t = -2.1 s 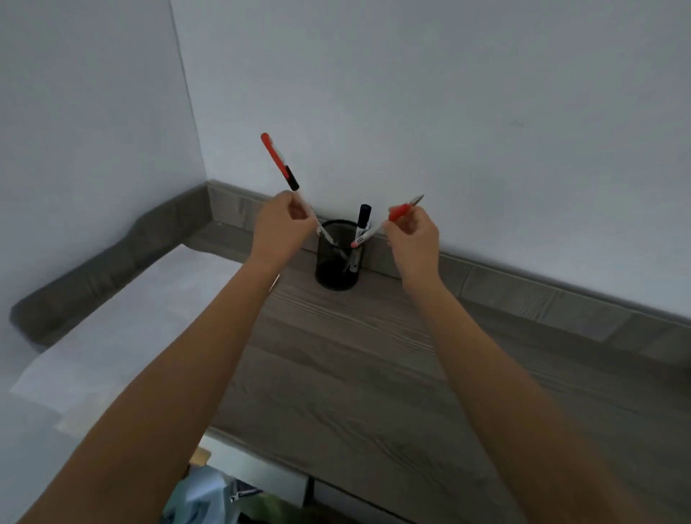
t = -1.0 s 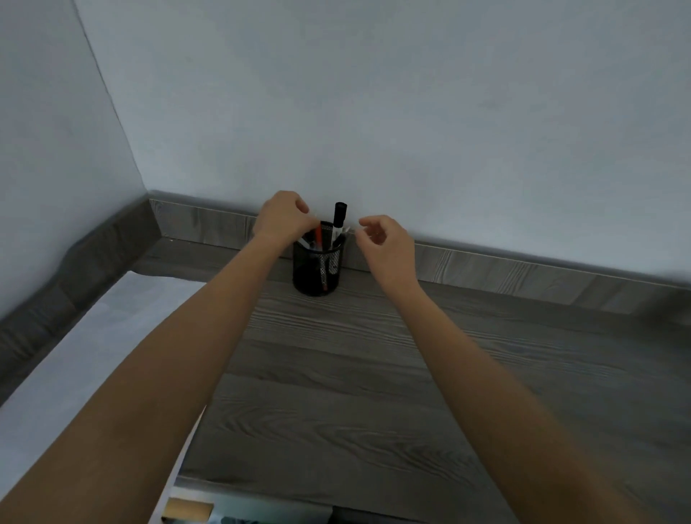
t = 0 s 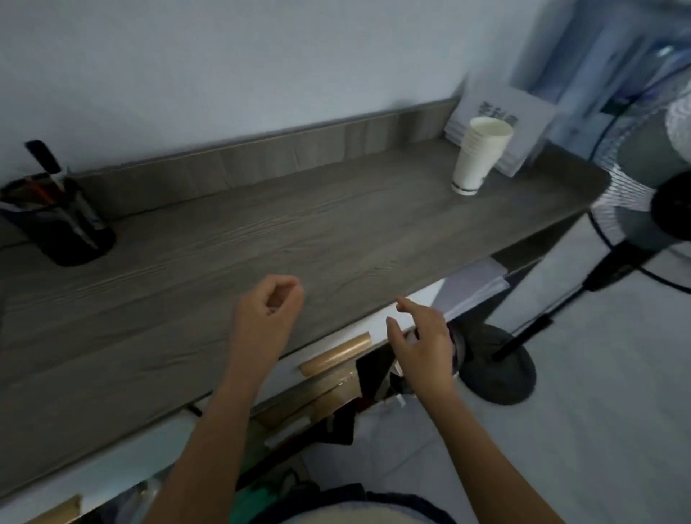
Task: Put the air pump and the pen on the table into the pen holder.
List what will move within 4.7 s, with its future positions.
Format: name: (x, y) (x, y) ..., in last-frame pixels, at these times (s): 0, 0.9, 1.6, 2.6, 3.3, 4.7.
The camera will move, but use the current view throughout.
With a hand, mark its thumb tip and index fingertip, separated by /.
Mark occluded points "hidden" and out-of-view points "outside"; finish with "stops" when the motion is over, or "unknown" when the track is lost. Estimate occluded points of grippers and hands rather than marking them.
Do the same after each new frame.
left hand: (301, 283)/(309, 282) outside unknown
right hand: (387, 316)/(393, 298) outside unknown

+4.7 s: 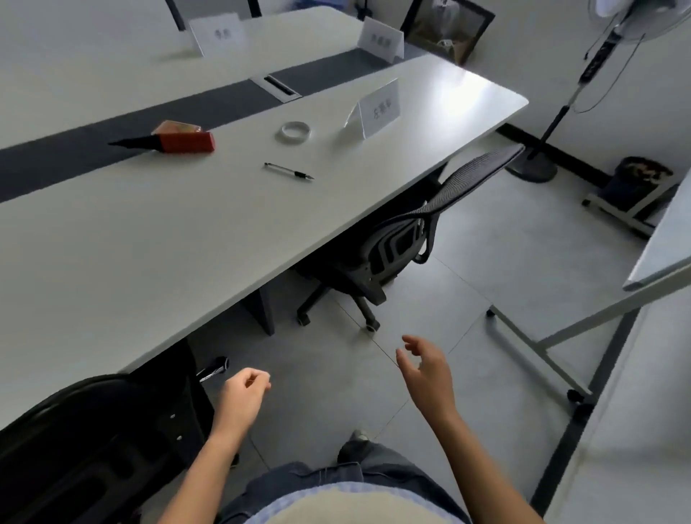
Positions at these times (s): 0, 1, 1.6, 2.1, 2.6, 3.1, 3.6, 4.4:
red and black air pump: (173, 142) (173, 142) (173, 142) (177, 140) (177, 154) (175, 272) outside hidden
black and clear pen: (288, 171) (288, 171) (280, 163) (268, 143) (254, 149) (223, 210) (236, 509) hidden
left hand: (266, 377)/(273, 386) (198, 212)/(206, 218) (199, 159)/(193, 167) (187, 125)/(172, 150) (200, 154)/(183, 161) (218, 265)/(183, 270) outside unknown
right hand: (397, 350)/(401, 335) (284, 188)/(283, 181) (288, 165)/(286, 165) (276, 147)/(272, 147) (263, 153)/(258, 152) (234, 223)/(231, 211) (261, 497)/(253, 503) unknown

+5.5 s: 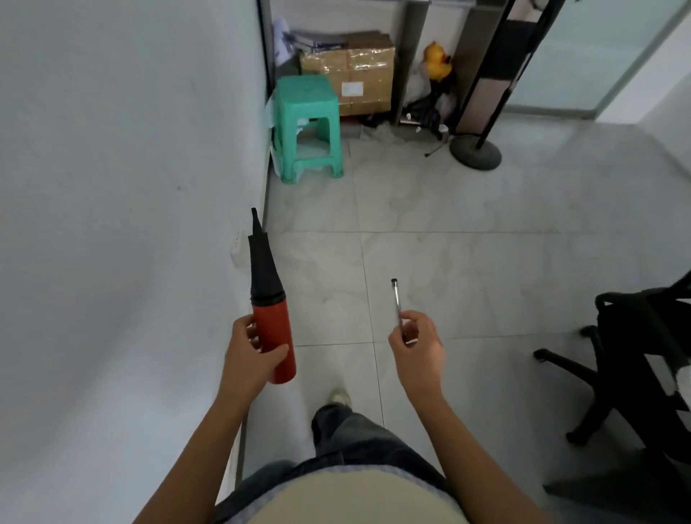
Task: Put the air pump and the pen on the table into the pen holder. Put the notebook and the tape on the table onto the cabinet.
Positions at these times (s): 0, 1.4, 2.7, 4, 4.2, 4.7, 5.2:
red and black air pump: (270, 306) (327, 5) outside outside outside outside hidden
black and clear pen: (398, 309) (388, 25) outside outside outside hidden hidden
left hand: (289, 346)/(261, 315) (333, 34)/(321, 27) outside outside outside outside (443, 4)/(439, 5)
right hand: (395, 329)/(397, 318) (387, 41)/(389, 34) outside outside outside outside (453, 22)/(461, 26)

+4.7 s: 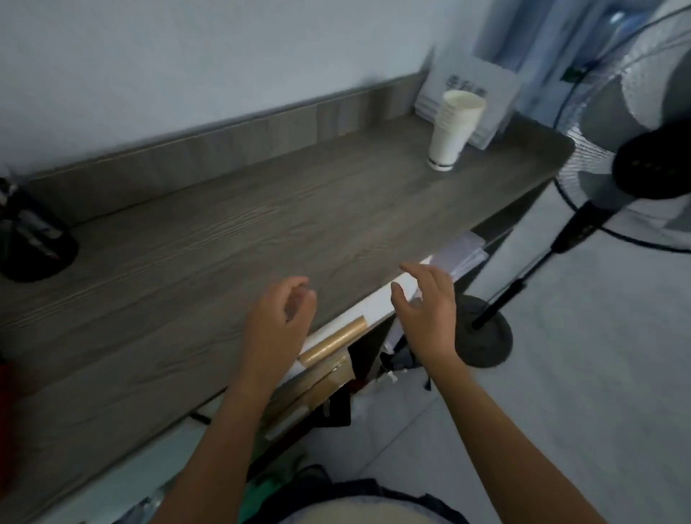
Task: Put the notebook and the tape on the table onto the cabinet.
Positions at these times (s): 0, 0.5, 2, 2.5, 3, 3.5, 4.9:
left hand: (310, 288)/(311, 274) outside unknown
right hand: (394, 280)/(397, 266) outside unknown

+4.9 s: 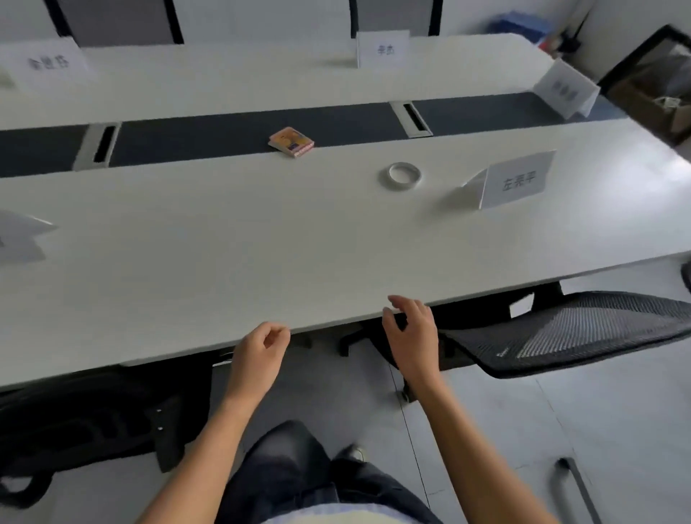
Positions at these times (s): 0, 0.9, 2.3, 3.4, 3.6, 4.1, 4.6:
small pink spiral notebook: (292, 142) (292, 142) (290, 175) (211, 512) outside hidden hidden
white tape roll: (403, 174) (403, 174) (380, 165) (286, 354) (255, 453) outside outside
left hand: (287, 329)/(294, 333) (280, 187)/(280, 192) (284, 201)/(284, 196) (144, 515)/(161, 518) outside unknown
right hand: (386, 308)/(387, 295) (376, 186)/(379, 182) (369, 174)/(369, 169) (297, 383)/(284, 376) (282, 495)/(268, 493) outside outside

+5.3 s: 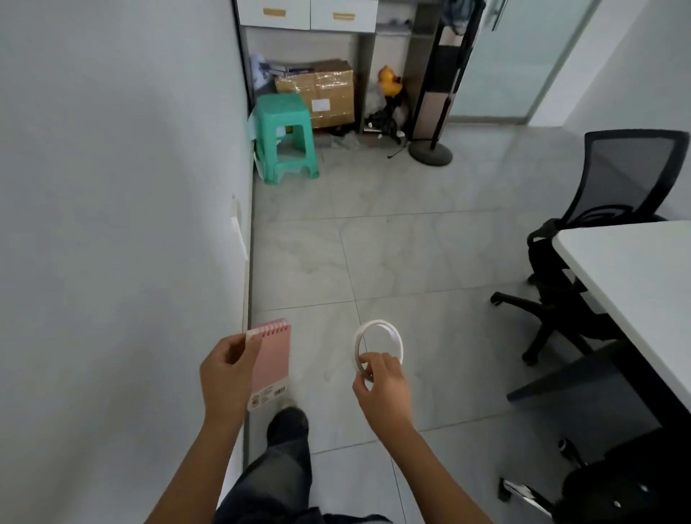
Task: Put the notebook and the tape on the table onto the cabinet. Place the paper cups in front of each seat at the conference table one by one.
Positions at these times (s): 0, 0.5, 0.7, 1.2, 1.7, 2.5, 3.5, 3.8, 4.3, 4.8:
small pink spiral notebook: (268, 363) (288, 220) (278, 179) (270, 122) (284, 60) outside outside stops
white tape roll: (379, 348) (348, 209) (339, 163) (332, 101) (335, 50) outside outside stops
left hand: (256, 332)/(257, 334) (278, 181)/(280, 186) (272, 142)/(272, 146) (263, 89)/(265, 93) (279, 30)/(279, 33) outside outside outside outside outside
right hand: (360, 371)/(361, 357) (334, 227)/(334, 220) (327, 177)/(327, 173) (326, 110)/(325, 106) (327, 63)/(327, 55) outside outside outside outside outside

